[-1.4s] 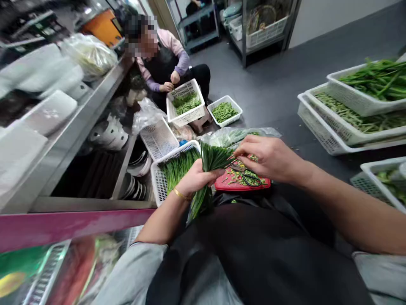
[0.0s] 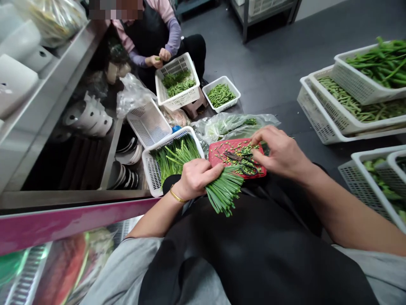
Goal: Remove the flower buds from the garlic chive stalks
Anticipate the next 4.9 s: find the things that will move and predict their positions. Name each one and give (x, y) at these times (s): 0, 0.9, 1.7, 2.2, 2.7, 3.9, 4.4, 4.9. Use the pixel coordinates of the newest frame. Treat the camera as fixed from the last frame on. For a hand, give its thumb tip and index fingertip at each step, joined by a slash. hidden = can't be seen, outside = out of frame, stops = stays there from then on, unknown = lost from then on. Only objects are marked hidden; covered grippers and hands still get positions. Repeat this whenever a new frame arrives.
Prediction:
bunch of trimmed garlic chives: (216, 183) (209, 146) (142, 147) (164, 158) hidden hidden hidden hidden
left hand: (222, 178)/(225, 168) (205, 150)/(222, 134) (151, 146)/(148, 144) (168, 157)/(162, 157) (213, 126)/(218, 129) (240, 127)/(240, 128) (239, 135)/(238, 128) (233, 139)/(237, 132)
right hand: (251, 149)/(251, 145) (218, 164)/(209, 165) (230, 135)/(230, 142) (228, 132)/(231, 136) (233, 113)/(234, 112) (246, 141)/(245, 138) (245, 136)/(243, 136) (259, 130)/(256, 129)

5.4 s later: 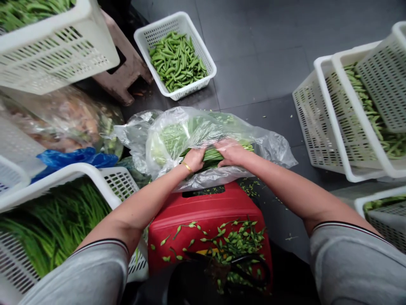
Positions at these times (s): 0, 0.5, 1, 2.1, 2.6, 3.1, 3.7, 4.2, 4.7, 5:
bunch of garlic chives with flower buds: (214, 155) (215, 152) (232, 153) hidden hidden outside outside outside outside outside
black scissors: (232, 267) (232, 267) (232, 267) (232, 267) (232, 267) (232, 267) (267, 277) (254, 216) (281, 268) outside
red plastic stool: (208, 235) (208, 235) (208, 235) (208, 235) (208, 235) (208, 235) (208, 235) (215, 232) (210, 254) outside
clear plastic vegetable bag: (209, 144) (209, 145) (194, 152) outside stops
left hand: (201, 161)/(206, 145) (206, 163)/(205, 139) (194, 186)/(198, 178) unknown
right hand: (218, 166)/(211, 145) (222, 150)/(218, 150) (248, 151)/(241, 147) unknown

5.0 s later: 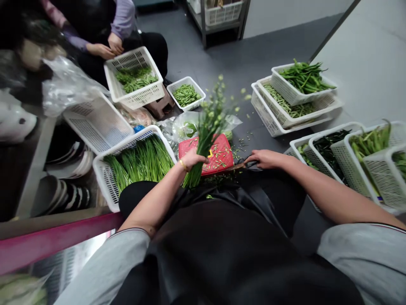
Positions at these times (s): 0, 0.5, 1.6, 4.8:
bunch of garlic chives with flower buds: (206, 140) (146, 133) (145, 123) (179, 131)
black scissors: (241, 165) (222, 162) (224, 178) (223, 147)
left hand: (209, 162)/(205, 158) (172, 152)/(169, 152) (171, 142)/(170, 141) (191, 148)/(187, 147)
right hand: (256, 163)/(242, 162) (234, 163)/(224, 157) (236, 174)/(224, 173) unknown

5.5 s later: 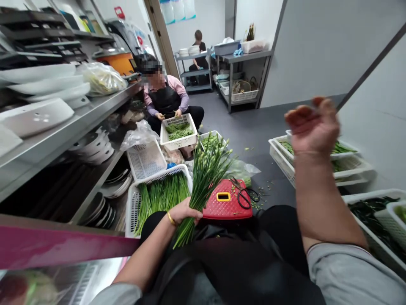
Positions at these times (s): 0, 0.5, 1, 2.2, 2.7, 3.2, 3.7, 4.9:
bunch of garlic chives with flower buds: (202, 182) (202, 179) (214, 174) (206, 180) stops
left hand: (203, 219)/(202, 213) (204, 212)/(203, 209) (216, 208)/(213, 202) (209, 199)/(215, 195) (216, 201)/(213, 199) (215, 200)/(211, 200) (214, 197)/(211, 196) (213, 199)/(212, 197)
right hand: (314, 106)/(305, 109) (238, 174)/(237, 175) (204, 167)/(210, 171) (221, 170)/(221, 168) (217, 166)/(219, 166) (225, 154)/(228, 155) (217, 166)/(219, 168) (218, 158)/(225, 158)

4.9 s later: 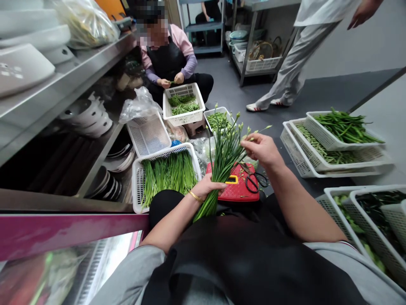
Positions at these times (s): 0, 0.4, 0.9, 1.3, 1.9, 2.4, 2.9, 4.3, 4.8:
bunch of garlic chives with flower buds: (221, 167) (221, 164) (220, 168) (222, 162) (227, 153) (237, 166) (235, 171) (234, 175) (237, 177)
left hand: (229, 186)/(225, 182) (230, 185)/(224, 181) (229, 184)/(224, 181) (217, 176)/(220, 166) (217, 168)/(214, 166) (243, 185)/(232, 181) (245, 187)/(233, 184) (239, 197)/(230, 191) (243, 200)/(233, 192)
right hand: (240, 141)/(246, 141) (228, 159)/(232, 157) (227, 158)/(227, 158) (232, 175)/(231, 172) (271, 167)/(265, 166) (246, 173)/(242, 168) (246, 171)/(244, 170) (252, 164)/(251, 165) (245, 164)/(245, 166)

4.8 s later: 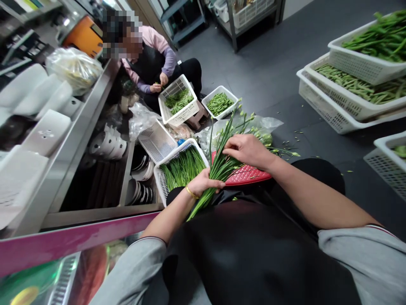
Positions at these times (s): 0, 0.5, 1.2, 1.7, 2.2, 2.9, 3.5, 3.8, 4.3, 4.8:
bunch of garlic chives with flower buds: (221, 164) (222, 165) (220, 164) (219, 165) (215, 169) (213, 168) (215, 169) stops
left hand: (228, 186)/(222, 179) (226, 190)/(220, 185) (223, 185)/(217, 180) (220, 188)/(216, 184) (221, 190)/(216, 185) (221, 188)/(219, 177) (218, 193)/(216, 186) (219, 195)/(215, 190) (219, 196)/(216, 191) (215, 195)/(215, 190)
right hand: (226, 148)/(228, 150) (234, 152)/(234, 151) (233, 151)/(231, 153) (235, 157)/(234, 156) (224, 164)/(221, 160) (222, 164)/(219, 160) (234, 145)/(237, 147) (227, 150)/(227, 145) (222, 159)/(224, 156) (232, 146)/(235, 146)

